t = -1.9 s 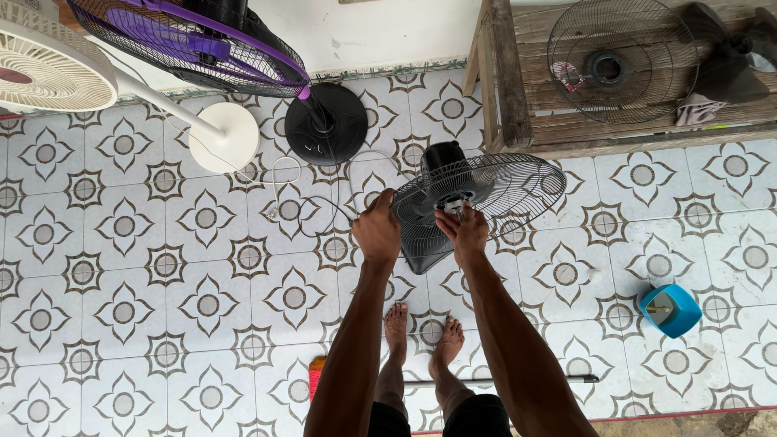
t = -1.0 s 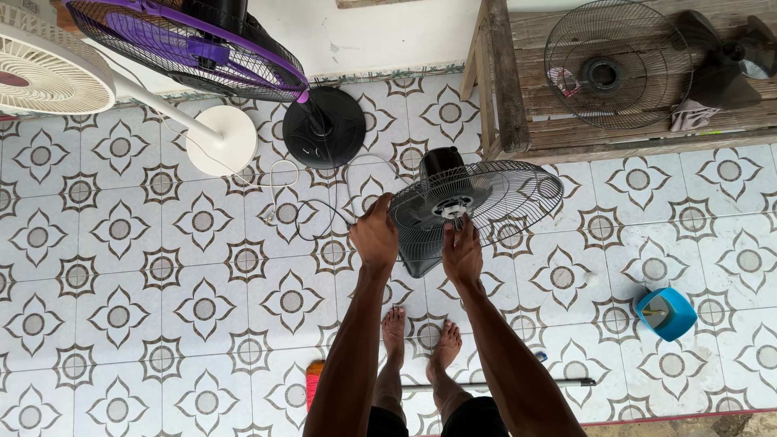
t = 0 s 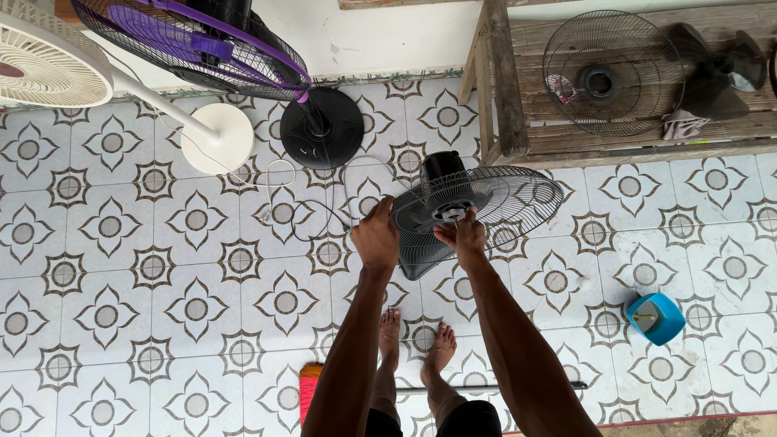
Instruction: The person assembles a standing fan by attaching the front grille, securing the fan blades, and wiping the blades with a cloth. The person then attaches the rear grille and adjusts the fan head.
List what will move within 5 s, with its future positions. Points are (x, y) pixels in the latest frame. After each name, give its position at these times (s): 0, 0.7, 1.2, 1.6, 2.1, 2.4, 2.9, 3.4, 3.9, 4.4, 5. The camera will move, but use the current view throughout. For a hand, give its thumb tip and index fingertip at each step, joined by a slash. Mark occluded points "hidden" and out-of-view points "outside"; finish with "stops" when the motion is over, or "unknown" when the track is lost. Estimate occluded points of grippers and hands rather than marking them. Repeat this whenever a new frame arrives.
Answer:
right hand: (471, 210)/(457, 220) (454, 212)/(458, 218) (460, 213)/(461, 220) (449, 217)/(462, 217) (444, 220)/(463, 217) (469, 205)/(452, 205) (465, 205)/(447, 223) (447, 214)/(465, 212) (469, 207)/(466, 219) (466, 211)/(449, 218) (449, 212)/(461, 214)

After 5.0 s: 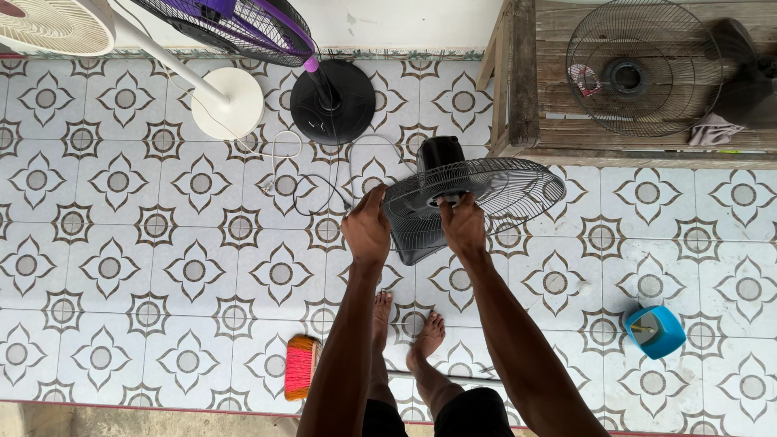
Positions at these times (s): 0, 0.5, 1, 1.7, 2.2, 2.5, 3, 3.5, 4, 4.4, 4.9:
right hand: (443, 203)/(456, 206) (452, 229)/(448, 230) (437, 213)/(471, 199) (461, 201)/(449, 221) (466, 209)/(441, 214) (444, 206)/(459, 208) (475, 209)/(461, 214) (449, 204)/(449, 216) (469, 201)/(448, 216) stops

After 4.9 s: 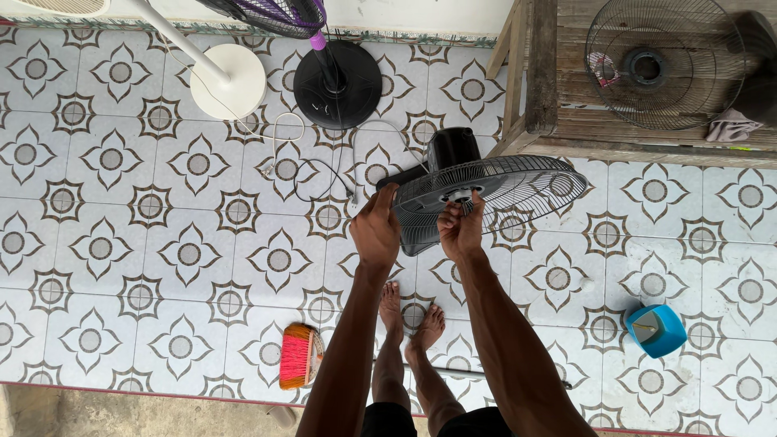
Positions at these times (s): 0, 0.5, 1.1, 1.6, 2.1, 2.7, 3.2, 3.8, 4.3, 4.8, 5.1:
light gray grille lock nut: (459, 195) (449, 208) stops
left hand: (385, 209)/(392, 186) (444, 202)/(408, 162) (585, 216)/(588, 202) outside outside outside (751, 158)/(743, 154) (765, 148)/(758, 146) outside outside outside
right hand: (479, 191)/(452, 204) (485, 209)/(470, 215) (598, 269)/(577, 255) outside/(766, 258) outside outside outside outside outside outside outside

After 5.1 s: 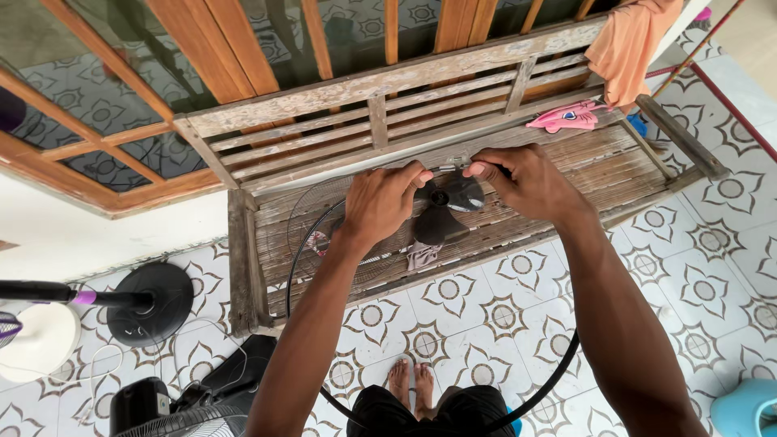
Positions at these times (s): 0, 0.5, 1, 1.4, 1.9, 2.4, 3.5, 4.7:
black fan guard rim ring: (435, 297) (375, 315) (246, 411) outside outside (202, 436) (208, 416) (266, 383)
left hand: (423, 180)/(419, 182) (307, 250)/(296, 253) outside outside outside outside outside outside
right hand: (470, 167)/(466, 164) (349, 230)/(352, 216) (211, 354)/(212, 345) outside/(155, 419) outside/(159, 415) outside/(165, 419) (181, 423)/(163, 412) (299, 371)/(301, 366)

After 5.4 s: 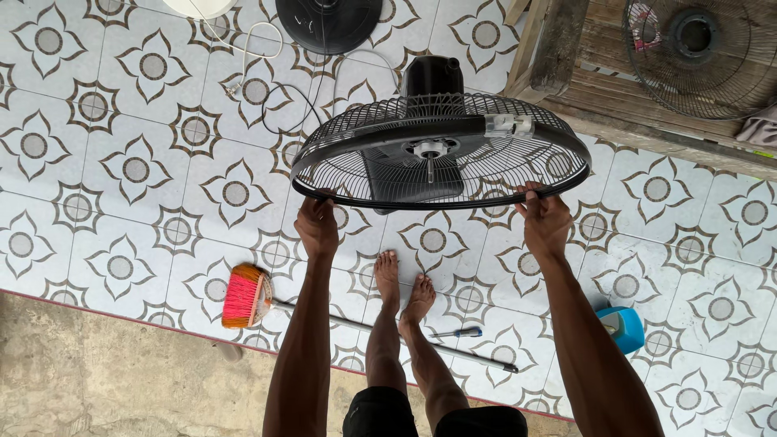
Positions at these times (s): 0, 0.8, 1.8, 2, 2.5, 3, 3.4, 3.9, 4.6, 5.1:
black fan guard rim ring: (441, 164) (442, 164) (437, 154) (437, 152) (443, 157) (432, 181) (431, 186) (418, 197) (421, 180) (457, 236)
left hand: (328, 201)/(329, 193) (328, 199)/(332, 193) (303, 184)/(304, 182) (300, 183)/(303, 187) (298, 177)/(297, 175) (284, 167)/(280, 149) (312, 146)/(305, 120) (346, 141)/(348, 116) (331, 152)/(338, 120) (470, 264)/(485, 228)
right hand: (531, 193)/(527, 185) (530, 192)/(525, 187) (549, 190)/(546, 185) (551, 188)/(546, 185) (561, 188)/(558, 182) (582, 170)/(589, 146) (556, 155)/(566, 126) (502, 142)/(513, 111) (518, 148)/(517, 116) (497, 260)/(509, 218)

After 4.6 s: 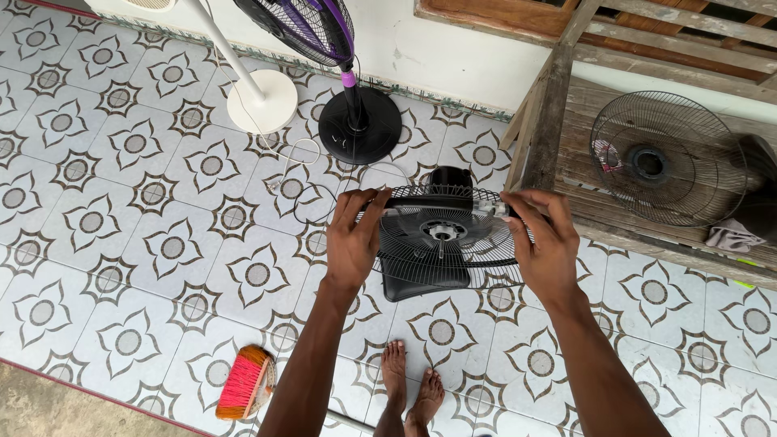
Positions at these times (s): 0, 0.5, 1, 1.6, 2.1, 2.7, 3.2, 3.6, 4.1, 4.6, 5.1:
black fan guard rim ring: (441, 233) (467, 261) (451, 260) (455, 251) (474, 280) (452, 275) (446, 282) (438, 285) (438, 268) stops
left hand: (377, 211)/(388, 188) (477, 281)/(487, 250) (444, 264)/(452, 238) (364, 239)/(376, 217) (381, 254)/(393, 232) (328, 262)/(327, 260) (325, 260)/(324, 259) (331, 268)/(331, 267) (329, 266)/(330, 267) (330, 264)/(331, 263) (334, 259)/(336, 259)
right hand: (508, 215)/(506, 193) (495, 286)/(502, 251) (490, 267)/(483, 239) (534, 241)/(527, 218) (558, 251)/(548, 231) (565, 273)/(577, 264) (525, 317)/(527, 313) (520, 314)/(515, 313) (529, 307)/(526, 307) stops

